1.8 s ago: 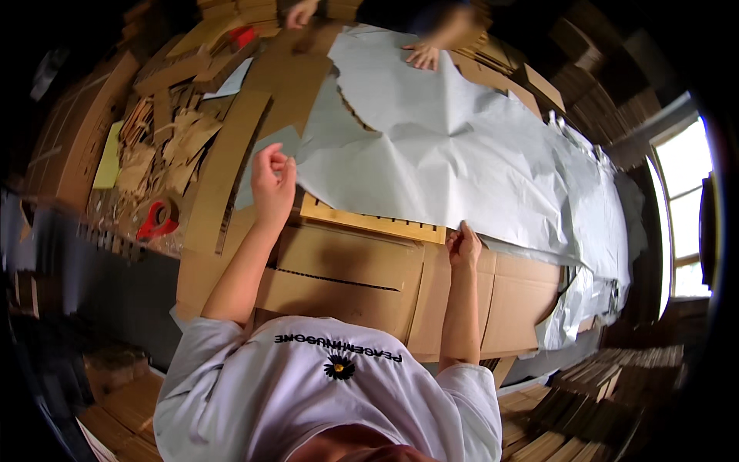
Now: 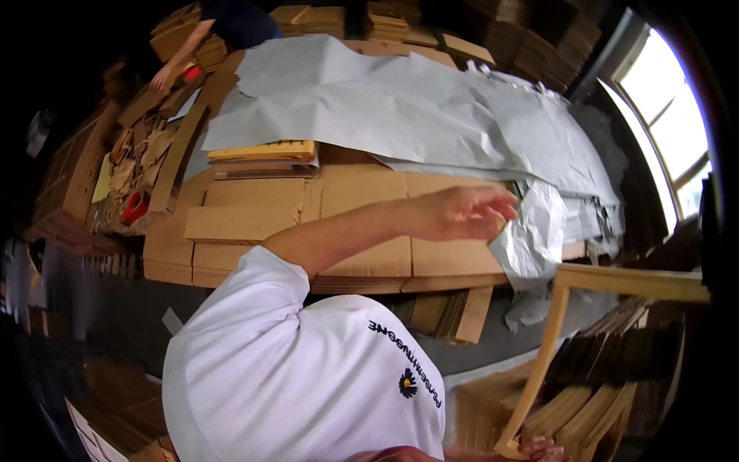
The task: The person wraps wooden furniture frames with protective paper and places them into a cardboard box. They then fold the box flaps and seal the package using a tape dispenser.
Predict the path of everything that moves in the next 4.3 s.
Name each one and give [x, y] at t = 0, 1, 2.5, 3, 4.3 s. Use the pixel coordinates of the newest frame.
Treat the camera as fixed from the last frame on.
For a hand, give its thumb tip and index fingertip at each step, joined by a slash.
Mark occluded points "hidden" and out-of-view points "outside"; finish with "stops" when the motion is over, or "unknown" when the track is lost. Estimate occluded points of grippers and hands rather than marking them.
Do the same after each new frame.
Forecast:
open wooden frame: [562, 289] [259, 104] [251, 148] stops
white wrapping paper sheet: hidden hidden [253, 45] [238, 53] [216, 127]
long honeycomb cardboard strip: [179, 156] [179, 156] [203, 126] [216, 121] hidden
left hand: [496, 235]/[515, 202] [224, 141]/[217, 148] [208, 129]/[209, 129] [224, 121]/[230, 122] [224, 128]/[228, 128]
right hand: [564, 448]/[573, 440] [326, 104]/[333, 106] [352, 78]/[362, 87] [231, 56]/[241, 46] [341, 136]/[342, 145]

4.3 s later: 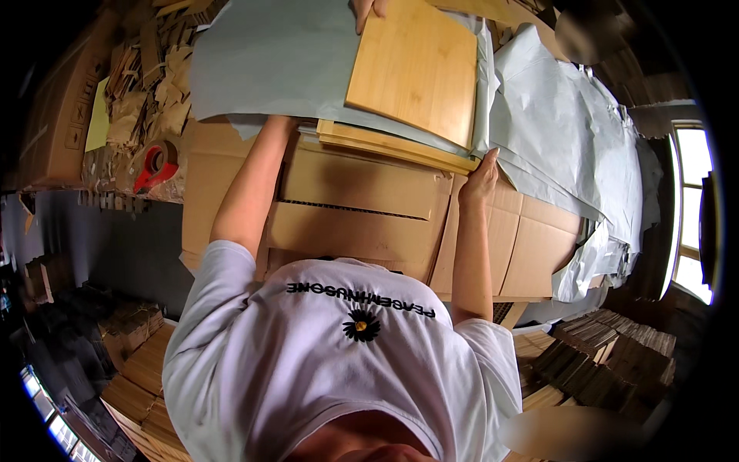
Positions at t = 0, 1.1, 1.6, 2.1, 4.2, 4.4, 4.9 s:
short honeycomb cardboard spacer: hidden hidden [142, 57] [142, 54] [334, 48] [396, 126] [411, 140]
short cardboard strip: hidden hidden hidden hidden [322, 75] [181, 103] [170, 145]
left hand: [300, 63]/[300, 58] [277, 162]/[278, 141] [149, 92]/[150, 90] [166, 67]/[144, 70] [329, 99]/[350, 77] [207, 124]/[188, 118] [368, 133]/[369, 124]
right hand: [495, 150]/[479, 143] [501, 177]/[509, 162] [445, 126]/[445, 123] [384, 93]/[381, 90] [342, 140]/[358, 105] [441, 144]/[439, 129] [438, 153]/[437, 145]

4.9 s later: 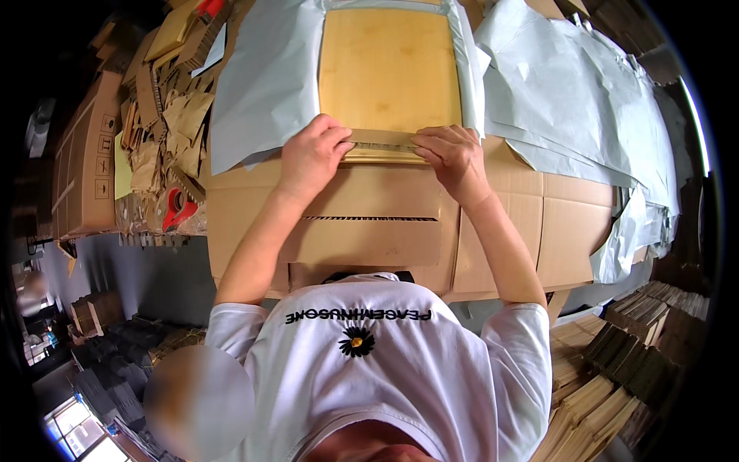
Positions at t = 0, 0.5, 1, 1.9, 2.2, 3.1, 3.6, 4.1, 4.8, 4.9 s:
white wrapping paper sheet: [271, 87] [271, 87] [271, 87] [271, 87] [271, 87] outside outside [385, 127] stops
long honeycomb cardboard strip: hidden hidden hidden [275, 83] [275, 83] [251, 79] [243, 55] [275, 47] [283, 118] [285, 117]
short honeycomb cardboard spacer: [381, 142] [383, 129] [373, 129] [378, 133] [379, 133] [379, 135] [379, 135] hidden hidden hidden
left hand: [347, 143]/[345, 135] [346, 133]/[342, 133] [301, 153]/[300, 158] [340, 150]/[337, 140] [340, 150]/[336, 141] [295, 137]/[258, 124] [270, 93]/[277, 95] [294, 88]/[304, 92] [264, 77]/[275, 83] [268, 72]/[267, 83]
right hand: [424, 148]/[422, 139] [427, 139]/[421, 131] [409, 157]/[413, 135] [410, 150]/[410, 145] [406, 151]/[407, 144] [337, 71]/[364, 45] [432, 25]/[432, 37] [519, 76]/[507, 80] [504, 125]/[511, 107] [497, 116]/[499, 100]

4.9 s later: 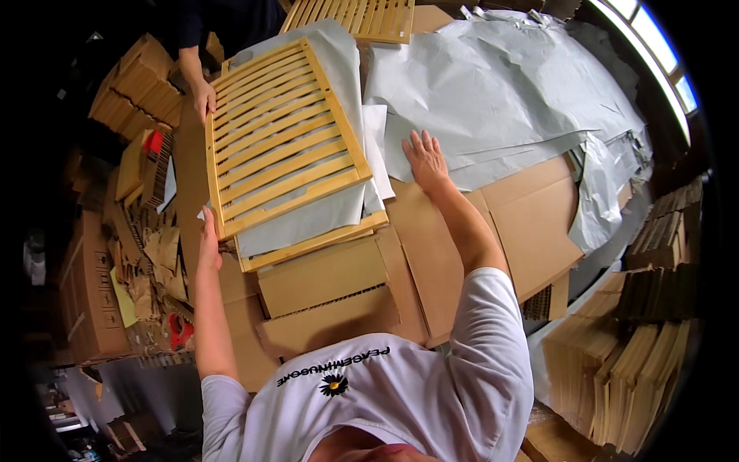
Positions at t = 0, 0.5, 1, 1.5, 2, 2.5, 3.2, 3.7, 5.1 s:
large creased white paper sheet: [485, 92] [474, 97] [470, 20] outside [337, 64] [270, 68] [284, 137] [293, 165] [219, 380]
left hand: [205, 209]/[213, 213] [209, 217]/[218, 220] [212, 199]/[209, 198] [365, 53]/[399, 73] [325, 17]/[322, 30] [231, 101]/[231, 105] [205, 237]/[195, 228] [216, 231]/[199, 230] [263, 381]/[259, 375]
right hand: [415, 157]/[411, 141] [471, 112]/[466, 109] [493, 3]/outside outside [413, 121]/[385, 98] [351, 164]/[321, 151] [324, 213]/[318, 189] [423, 158]/[424, 167] [231, 394]/[249, 399]

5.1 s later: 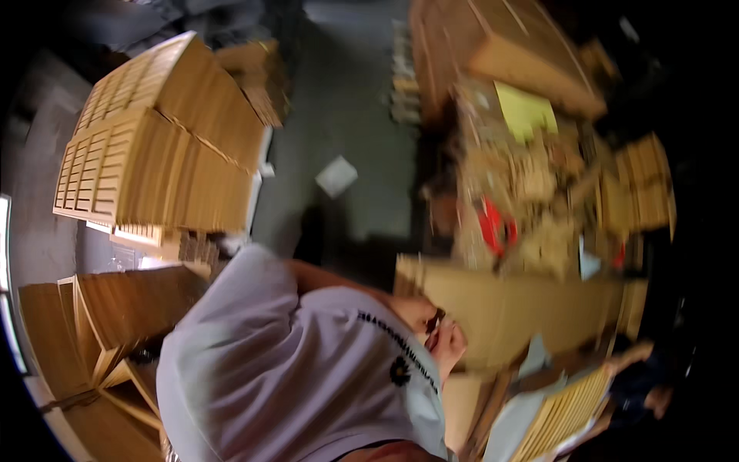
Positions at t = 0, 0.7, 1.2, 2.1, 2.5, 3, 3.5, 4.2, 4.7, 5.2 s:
folded grey fabric bags: hidden outside outside outside outside outside outside [466, 299] outside outside
left hand: [429, 330]/[437, 328] outside outside outside outside outside outside [458, 166]/[455, 196] [489, 398]/[467, 403] [463, 459]/outside
right hand: [449, 317]/[435, 337] outside outside outside outside outside [411, 18]/[419, 28] [393, 389]/[401, 375] unknown

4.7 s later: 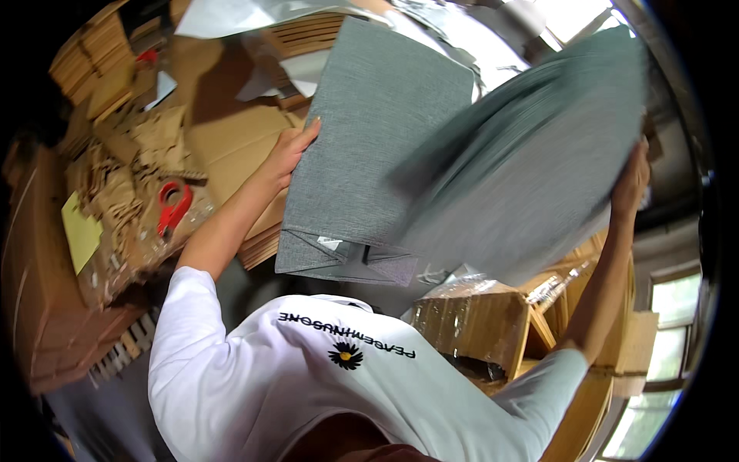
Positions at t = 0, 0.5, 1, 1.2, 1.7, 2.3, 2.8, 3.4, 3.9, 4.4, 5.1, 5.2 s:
folded grey fabric bags: [427, 167] [434, 151] [437, 106] [457, 92] [420, 44] outside [317, 6] outside outside outside stops
wide honeycomb cardboard pad: [333, 115] [333, 115] [333, 115] [333, 115] [333, 115] [333, 115] [333, 115] [333, 115] [333, 115] [333, 115] [358, 27] [349, 22]
left hand: [320, 120]/[336, 132] [391, 95]/[405, 111] [376, 100]/[397, 110] [407, 67]/[416, 84] [379, 86]/[359, 77] outside [260, 19]/[252, 33] [258, 11]/[250, 24] [269, 3]/[257, 7] [279, 168]/[268, 176] [300, 50]/[268, 44] [301, 45]/[277, 34]
right hand: [633, 142]/[620, 133] [362, 95]/[401, 74] [496, 100]/[505, 78] [511, 150]/[495, 148] [459, 106]/[448, 105] outside outside [345, 6]/[339, 14] [350, 19]/[348, 15] [380, 96]/[379, 102] [409, 27]/[414, 20] [398, 21]/[403, 15]

